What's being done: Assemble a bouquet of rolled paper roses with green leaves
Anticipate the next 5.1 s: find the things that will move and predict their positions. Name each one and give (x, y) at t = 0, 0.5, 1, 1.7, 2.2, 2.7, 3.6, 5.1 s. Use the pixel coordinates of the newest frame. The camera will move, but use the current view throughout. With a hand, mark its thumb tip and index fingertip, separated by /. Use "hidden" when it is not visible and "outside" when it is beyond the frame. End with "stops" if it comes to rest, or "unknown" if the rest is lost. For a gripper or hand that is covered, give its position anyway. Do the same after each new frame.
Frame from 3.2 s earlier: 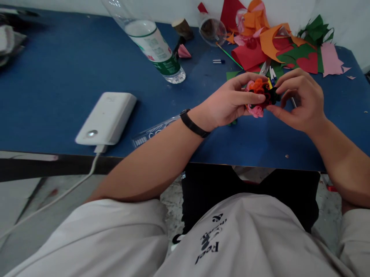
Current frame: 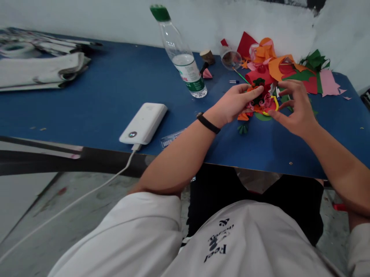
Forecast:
bouquet of paper roses: (261, 97) (267, 99) (270, 101) (271, 99) (271, 103) (270, 91) (259, 76) (255, 87)
dark green folded paper leaf piece: (243, 129) (243, 129) (243, 129) (243, 129) (243, 129) (243, 129) (243, 129) (260, 130)
left hand: (267, 83)/(261, 92) (268, 112)/(269, 81) (261, 108)/(267, 82) (260, 109)/(267, 79) (264, 116)/(267, 84) (259, 92)/(262, 72) (253, 75)/(255, 76) (259, 83)/(255, 80)
right hand: (267, 114)/(274, 87) (271, 113)/(273, 88) (283, 106)/(278, 88) (279, 104)/(279, 93) (284, 108)/(276, 97) (279, 99)/(281, 94) (261, 112)/(264, 112) (257, 133)/(256, 131)

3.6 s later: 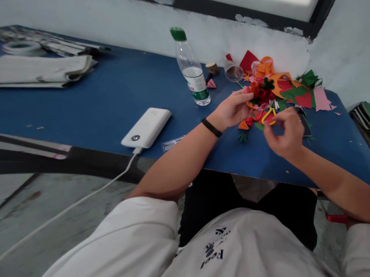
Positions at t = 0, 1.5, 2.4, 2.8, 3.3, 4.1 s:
bouquet of paper roses: (261, 92) (256, 101) (256, 98) (254, 97) (255, 95) (262, 111)
orange paper rose: (243, 125) (243, 125) (243, 125) (243, 125) (239, 136) (264, 123)
dark green folded paper leaf piece: (243, 138) (259, 139) (243, 148) stops
red paper rose: (250, 122) (250, 122) (245, 129) stops
left hand: (256, 92)/(257, 91) (261, 97)/(257, 95) (259, 98)/(254, 90) (256, 88)/(252, 91) (254, 87)/(253, 90) (266, 107)/(264, 101)
right hand: (262, 123)/(264, 124) (256, 141)/(255, 139) (251, 132)/(243, 125) (251, 127)/(245, 126) (241, 137)/(240, 137) (269, 118)/(268, 121)

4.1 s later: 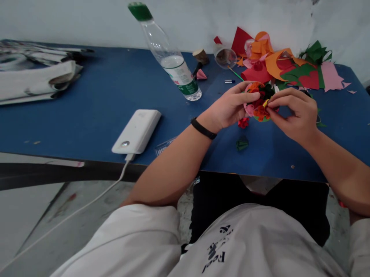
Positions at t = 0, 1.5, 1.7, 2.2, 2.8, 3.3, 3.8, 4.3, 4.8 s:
bouquet of paper roses: (258, 99) (262, 106) (261, 107) (259, 110) (260, 110) (262, 110) (262, 107) (263, 112) (263, 114)
orange paper rose: (261, 113) (262, 122) (261, 124) (258, 124) (264, 122) (269, 118) (272, 116) (274, 122) (268, 117)
left hand: (262, 93)/(260, 86) (262, 110)/(265, 92) (262, 112)/(265, 95) (268, 105)/(261, 100) (272, 102)/(260, 102) (271, 99)/(261, 102) (268, 97)/(264, 100) (270, 116)/(269, 94) (269, 95)/(271, 106)
right hand: (267, 106)/(267, 111) (269, 115)/(267, 102) (270, 114)/(269, 109) (270, 113)/(267, 109) (270, 112)/(273, 104) (272, 106)/(268, 108) (263, 102)/(273, 96) (264, 108)/(270, 104) (270, 109)/(273, 97)

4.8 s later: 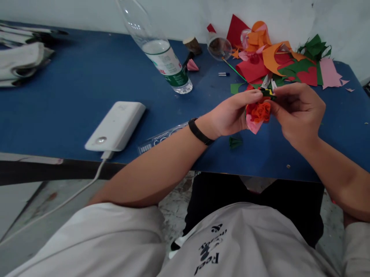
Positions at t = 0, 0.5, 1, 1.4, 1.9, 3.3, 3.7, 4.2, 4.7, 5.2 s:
bouquet of paper roses: (258, 110) (257, 115) (253, 115) (254, 113) (253, 112) (254, 110) (252, 117) (252, 120) (252, 114) (254, 114)
orange paper rose: (262, 112) (264, 118) (260, 119) (260, 117) (259, 113) (262, 110) (261, 121) (260, 124) (264, 111) (267, 106)
left hand: (265, 90)/(267, 102) (262, 104)/(261, 105) (264, 100)/(258, 103) (264, 93)/(260, 101) (262, 90)/(259, 101) (264, 99)/(259, 103) (265, 111)/(258, 114) unknown
right hand: (266, 105)/(269, 92) (259, 108)/(266, 98) (263, 113)/(263, 100) (265, 109)/(265, 96) (266, 111)/(267, 99) (255, 101)/(257, 102) (265, 110)/(256, 109) (260, 113)/(258, 111) (276, 107)/(264, 100) (261, 116)/(262, 102)

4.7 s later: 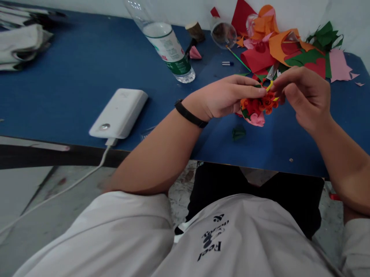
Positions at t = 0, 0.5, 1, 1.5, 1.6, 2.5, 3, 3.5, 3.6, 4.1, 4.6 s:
bouquet of paper roses: (257, 105) (259, 105) (260, 101) (259, 101) (259, 100) (261, 96) (263, 103) (265, 100) stops
orange paper rose: (269, 102) (273, 96) (275, 95) (274, 97) (273, 97) (274, 88) (275, 87) (277, 83) (277, 82) (275, 81) (274, 81)
left hand: (269, 87)/(264, 96) (269, 75)/(267, 97) (265, 96)/(266, 95) (266, 97)/(265, 93) (267, 100)/(267, 91) (271, 100)/(269, 90) (269, 95)/(267, 89) (270, 87)/(266, 89) stops
right hand: (284, 95)/(270, 89) (266, 107)/(268, 92) (264, 108)/(270, 92) (268, 105)/(267, 97) (268, 108)/(266, 99) (272, 107)/(276, 96) (269, 95)/(264, 89) (271, 95)/(267, 93) (279, 94)/(275, 94) (269, 93)/(269, 83) (274, 93)/(266, 92)

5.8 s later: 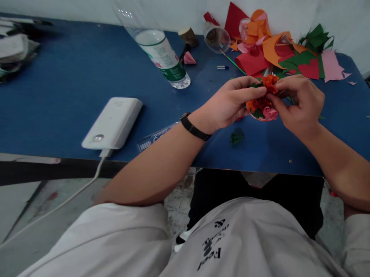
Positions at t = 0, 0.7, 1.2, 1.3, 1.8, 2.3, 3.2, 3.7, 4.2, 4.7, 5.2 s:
orange paper rose: (269, 82) (261, 84) (257, 91) (260, 91) (255, 91) (259, 82) (260, 86) stops
left hand: (271, 85)/(261, 88) (267, 92)/(263, 81) (269, 108)/(268, 77) (266, 114)/(270, 79) (275, 102)/(266, 76) (272, 92)/(261, 83) (271, 86)/(268, 84) (266, 90)/(268, 81) (265, 90)/(268, 81) (269, 85)/(263, 81) (272, 97)/(266, 78)
right hand: (269, 97)/(269, 88) (269, 99)/(271, 81) (271, 96)/(271, 84) (272, 98)/(269, 89) (274, 96)/(275, 86) (271, 98)/(279, 85) (268, 96)/(272, 87) (265, 94)/(267, 88) (271, 95)/(269, 88) (274, 91)/(268, 91) (271, 94)/(261, 97)

